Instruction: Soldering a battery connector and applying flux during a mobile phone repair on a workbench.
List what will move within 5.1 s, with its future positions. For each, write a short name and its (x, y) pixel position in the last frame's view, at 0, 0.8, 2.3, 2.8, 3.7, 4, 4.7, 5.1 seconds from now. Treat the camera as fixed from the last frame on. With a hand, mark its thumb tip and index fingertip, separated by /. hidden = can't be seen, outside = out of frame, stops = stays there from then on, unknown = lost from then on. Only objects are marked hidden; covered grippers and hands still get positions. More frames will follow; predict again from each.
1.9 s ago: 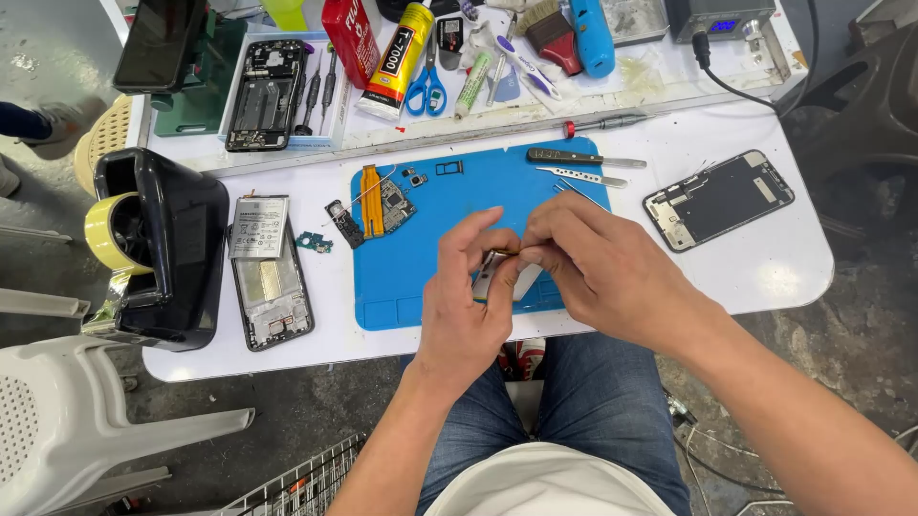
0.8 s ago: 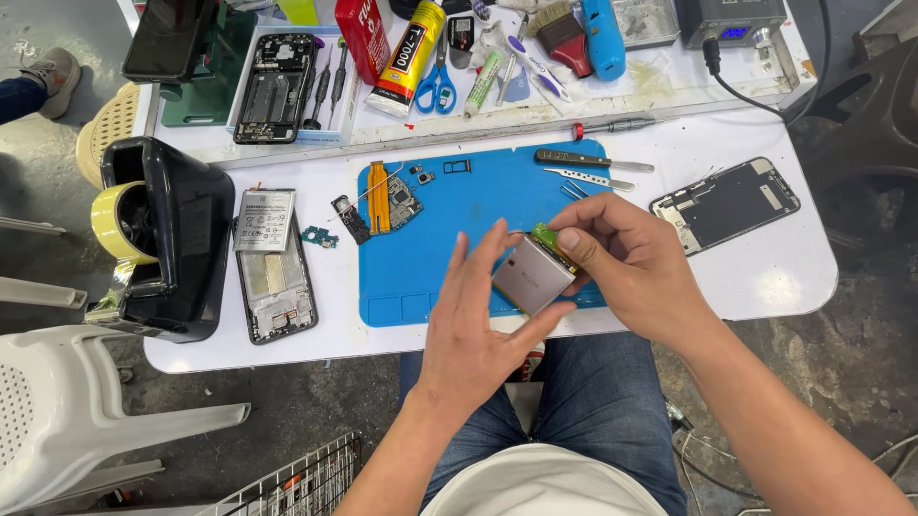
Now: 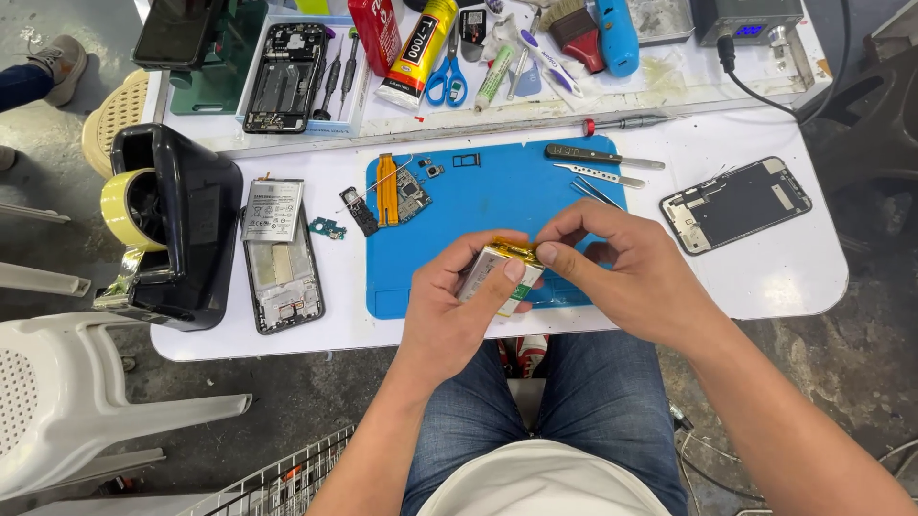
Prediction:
white phone battery with green label: (502, 278) (498, 298) (511, 298) (518, 301) (518, 295) (516, 294) (513, 297) (506, 287)
yellow-green tape strip: (515, 251) (522, 261) (533, 284) (532, 254) (533, 231) (533, 230) (532, 224) (578, 243)
left hand: (519, 268)/(527, 242) (512, 248)/(512, 246) (543, 307)/(514, 202) (548, 304)/(515, 193) (547, 298)/(515, 190) (547, 298)/(514, 190) (544, 299)/(510, 192) (533, 282)/(507, 221)
right hand: (542, 248)/(537, 251) (573, 267)/(537, 281) (542, 284)/(537, 282) (536, 238)/(529, 238) (541, 208)/(540, 209) (538, 206)/(538, 211) (537, 197)/(537, 204) (589, 204)/(588, 207)

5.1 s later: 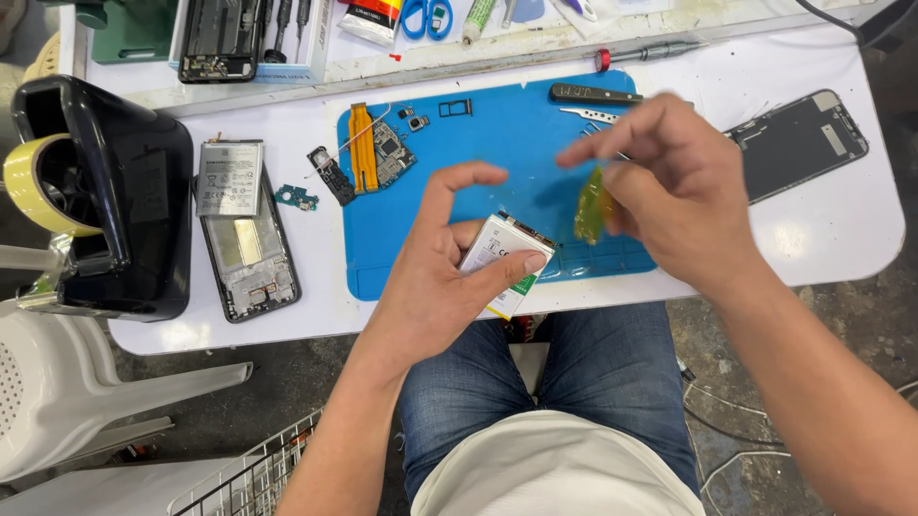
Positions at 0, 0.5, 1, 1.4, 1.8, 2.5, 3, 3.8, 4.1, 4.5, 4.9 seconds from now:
white phone battery with green label: (506, 264) (509, 252) (511, 255) (511, 256) (512, 253) (513, 252) (520, 256) (522, 252) (517, 255) (520, 260) (528, 255)
yellow-green tape strip: (592, 206) (597, 213) hidden hidden hidden hidden hidden hidden (596, 225) (601, 231) (611, 244)
left hand: (539, 258)/(505, 183) (510, 238)/(505, 198) (517, 242)/(518, 208) (518, 243)/(521, 212) (519, 242)/(523, 213) (520, 245)/(531, 210) (530, 264)/(535, 217) (537, 271)/(539, 216) (520, 253)/(530, 208) (521, 253)/(532, 205) (525, 259)/(543, 221)
right hand: (607, 158)/(607, 161) (570, 221)/(555, 207) (561, 219)/(555, 234) (563, 220)/(558, 235) (562, 222)/(556, 234) (562, 221)/(556, 237) (563, 221)/(550, 230) (561, 220)/(548, 227) (569, 229)/(563, 238) (572, 236)/(570, 242) (579, 258)/(572, 247)

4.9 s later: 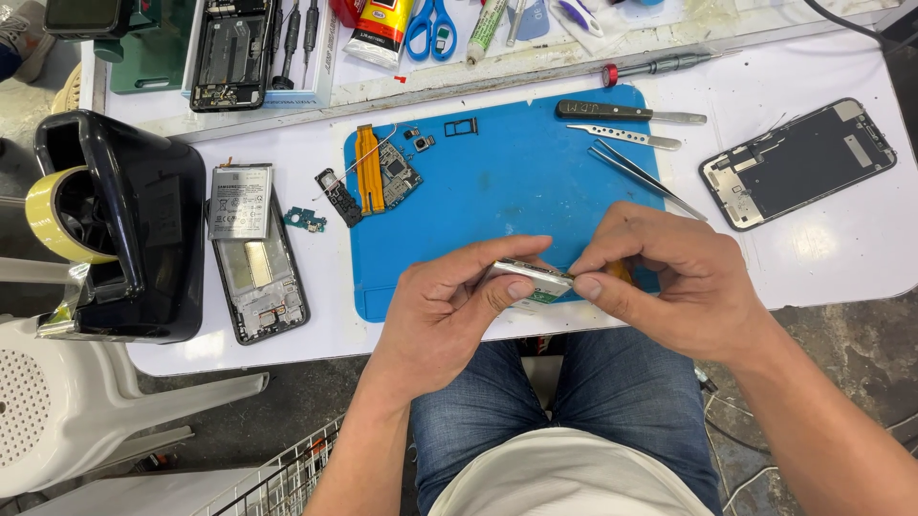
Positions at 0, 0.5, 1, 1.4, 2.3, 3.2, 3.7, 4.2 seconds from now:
left hand: (527, 286)/(546, 246) (523, 279)/(532, 261) (523, 281)/(529, 263) (524, 282)/(530, 264) (526, 282)/(530, 232) (526, 282)/(531, 240) stops
right hand: (583, 284)/(576, 272) (580, 289)/(575, 274) (578, 289)/(574, 277) (579, 289)/(574, 278) (570, 251)/(567, 270) (571, 247)/(567, 275) (572, 260)/(571, 276) (573, 264)/(568, 275)

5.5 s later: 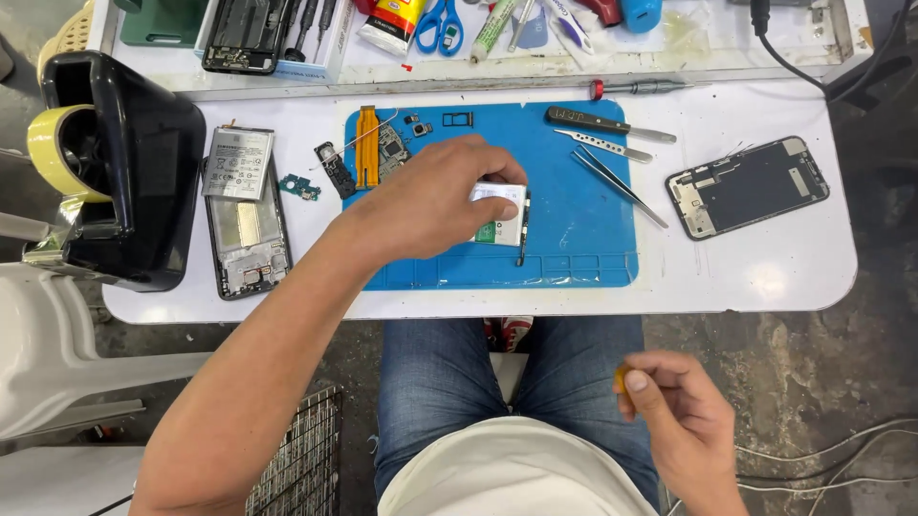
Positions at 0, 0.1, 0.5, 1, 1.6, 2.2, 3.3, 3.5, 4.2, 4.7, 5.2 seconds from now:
white phone battery with green label: (496, 215) (498, 215) (503, 208) (505, 207) (505, 207) (505, 207) (505, 207) (505, 207) (553, 41) (553, 71) (549, 71)
left hand: (512, 210)/(520, 188) (515, 210)/(524, 185) (471, 168)/(519, 151) (452, 239)/(465, 216) (516, 354)/(529, 335) (450, 370)/(452, 364) (479, 279)/(500, 243) (515, 230)/(527, 167) outside (555, 31)/(560, 2) (553, 37)/(556, 4)
right hand: (636, 381)/(630, 365) (626, 378)/(609, 359) (649, 350)/(629, 367) (656, 331)/(634, 334) (549, 368)/(539, 354) (534, 376)/(533, 350) (578, 346)/(583, 351) (562, 376)/(553, 370) (584, 3)/outside (584, 22)/(583, 1) (580, 24)/(579, 4)

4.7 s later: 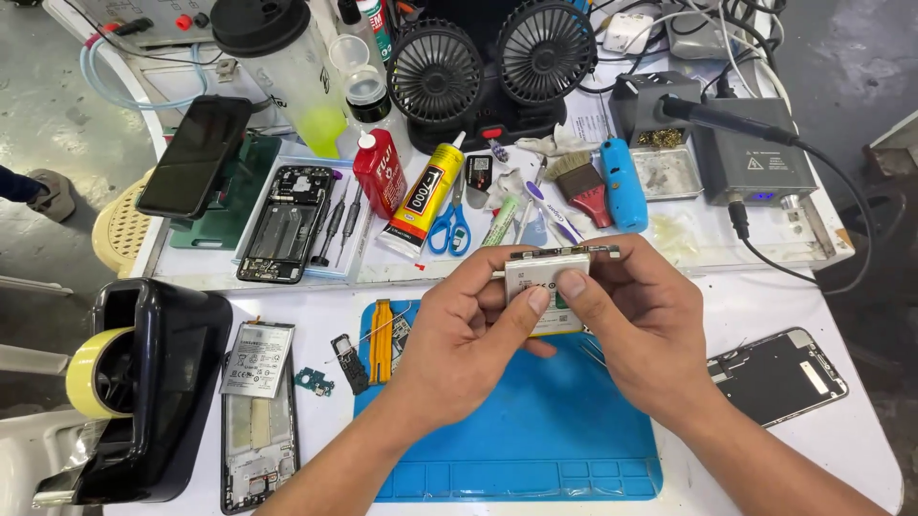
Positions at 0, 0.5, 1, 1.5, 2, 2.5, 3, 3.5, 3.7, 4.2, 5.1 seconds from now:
white phone battery with green label: (546, 292) (543, 292) (544, 292) (549, 290) (547, 295) (551, 308) (551, 310) (550, 304) (536, 298) (539, 303) (528, 408)
left hand: (543, 299)/(546, 259) (542, 300)/(543, 259) (541, 300)/(543, 257) (542, 301)/(550, 262) (544, 304)/(549, 260) (553, 311)/(560, 265) (554, 313)/(559, 265) (549, 310)/(554, 267) (543, 299)/(552, 255) (538, 293)/(553, 266) (546, 394)/(553, 370)
right hand: (569, 282)/(567, 259) (566, 283)/(564, 260) (568, 283)/(562, 259) (568, 289)/(561, 263) (590, 274)/(593, 242) (588, 269)/(579, 252) (587, 267)/(578, 250) (582, 271)/(579, 246) (574, 277)/(569, 260) (571, 279)/(568, 264) (721, 182)/(708, 182)

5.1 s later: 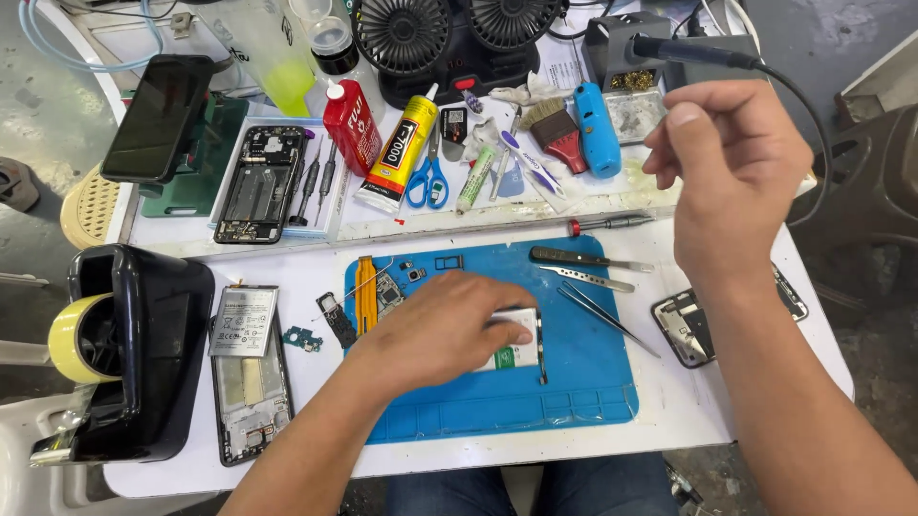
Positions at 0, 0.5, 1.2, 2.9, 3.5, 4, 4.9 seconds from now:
white phone battery with green label: (506, 340) (502, 361) stops
green flux syringe: (475, 169) (474, 170) (515, 240) (562, 305) (560, 304) stops
pointed metal tweezers: (608, 318) (608, 318) (636, 337) (577, 264) (576, 266) (575, 267) (657, 230)
left hand: (526, 331)/(533, 311) (464, 206)/(463, 211) (517, 272)/(528, 248) (562, 332)/(562, 314) (560, 332)/(563, 316) (559, 332)/(563, 319) (558, 329)/(564, 302)
right hand: (684, 107)/(672, 109) (601, 145)/(602, 165) (634, 320)/(602, 302) (581, 258)/(574, 251) (575, 261)/(569, 255) (574, 261)/(568, 258) (733, 202)/(717, 202)

